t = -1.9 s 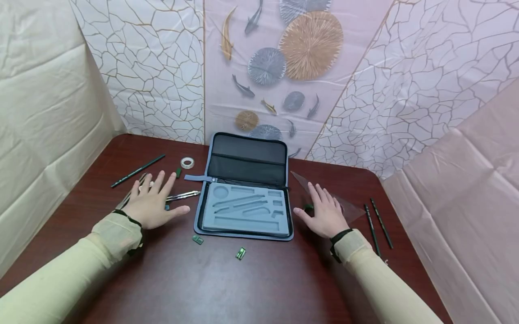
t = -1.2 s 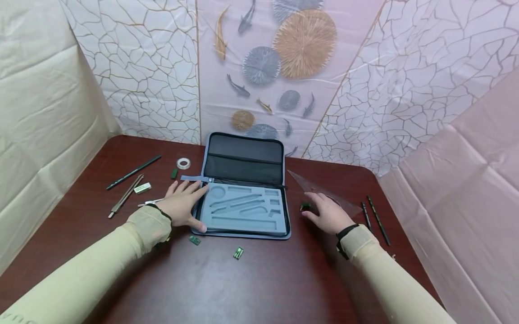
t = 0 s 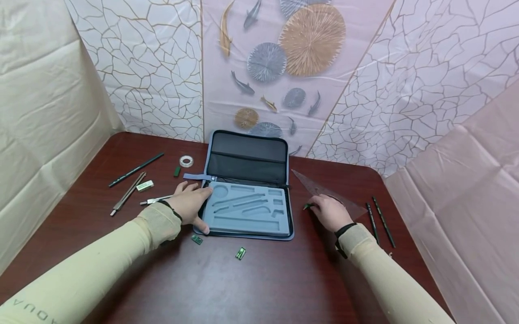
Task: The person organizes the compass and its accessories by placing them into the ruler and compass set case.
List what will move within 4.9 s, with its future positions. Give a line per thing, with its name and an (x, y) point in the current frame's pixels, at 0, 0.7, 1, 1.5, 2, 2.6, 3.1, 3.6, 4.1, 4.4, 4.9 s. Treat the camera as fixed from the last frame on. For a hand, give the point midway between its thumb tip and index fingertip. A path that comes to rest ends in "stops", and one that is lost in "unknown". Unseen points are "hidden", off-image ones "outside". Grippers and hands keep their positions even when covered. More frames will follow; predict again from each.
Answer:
small green angled compass attachment: (307, 206) (293, 203) (277, 210) stops
right hand: (313, 205) (298, 203) (285, 207) (283, 212) (283, 211) (284, 211) (284, 212) (284, 213) (272, 216) (252, 235) (241, 254)

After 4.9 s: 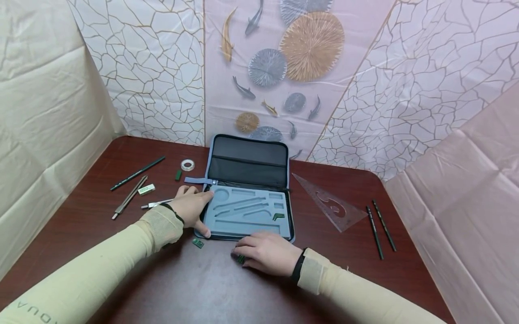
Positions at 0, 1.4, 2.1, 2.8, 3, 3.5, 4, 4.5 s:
green pencil sharpener: (240, 258) hidden (261, 222) (279, 204) stops
right hand: (242, 257) (242, 257) (265, 219) (284, 204) stops

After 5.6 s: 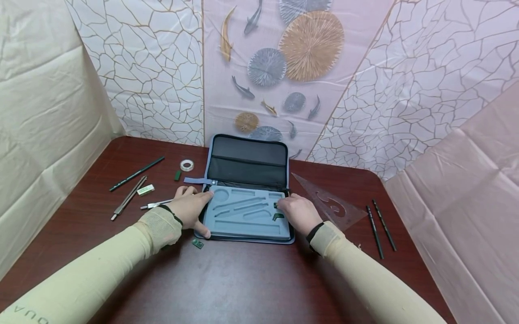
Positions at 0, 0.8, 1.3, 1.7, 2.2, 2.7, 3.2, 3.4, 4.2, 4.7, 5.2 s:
dark green pencil: (375, 232) (375, 232) (375, 232) (374, 232) (374, 231) (374, 231) (373, 230) (373, 230) (375, 226) (363, 216) (318, 208)
right hand: (284, 206) (286, 208) (305, 199) (341, 199) (368, 216) (373, 220) (376, 224) (378, 225) (378, 230) (365, 217) (323, 210)

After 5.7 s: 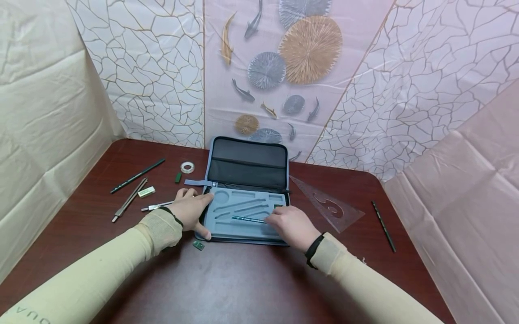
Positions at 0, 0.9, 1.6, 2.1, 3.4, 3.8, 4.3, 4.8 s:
dark green pencil: (266, 221) (249, 231) stops
right hand: (272, 221) (254, 229) (255, 230) (255, 230) (363, 207) (384, 220) (385, 224) (389, 227)

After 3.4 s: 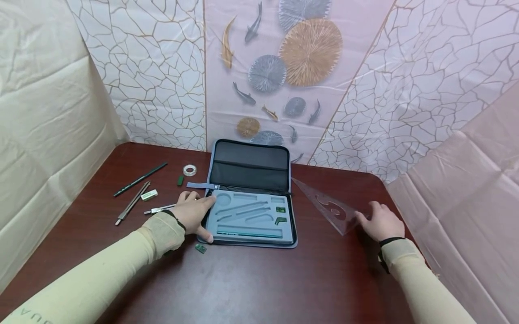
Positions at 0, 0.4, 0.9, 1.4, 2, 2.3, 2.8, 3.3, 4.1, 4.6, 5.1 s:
dark green pencil: hidden (386, 225) (387, 226) (385, 226) (385, 226) (387, 223) (363, 211) (312, 207) (266, 222) (260, 226) (254, 229)
right hand: (366, 208) (387, 222) (388, 226) (393, 229) (393, 228) (394, 225) (366, 209) (313, 208) (271, 223) (266, 225) (260, 229)

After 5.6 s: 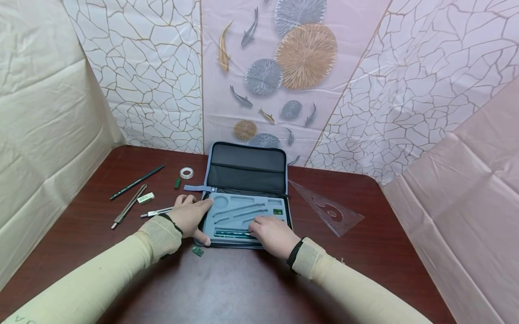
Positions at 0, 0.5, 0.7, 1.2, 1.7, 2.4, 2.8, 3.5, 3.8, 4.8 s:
left hand: (219, 219) (219, 219) (219, 219) (219, 220) (219, 219) (219, 219) (219, 219) (217, 222) (208, 246) (205, 250)
right hand: (255, 233) (254, 233) (255, 232) (256, 234) (259, 230) (298, 204) (295, 210) stops

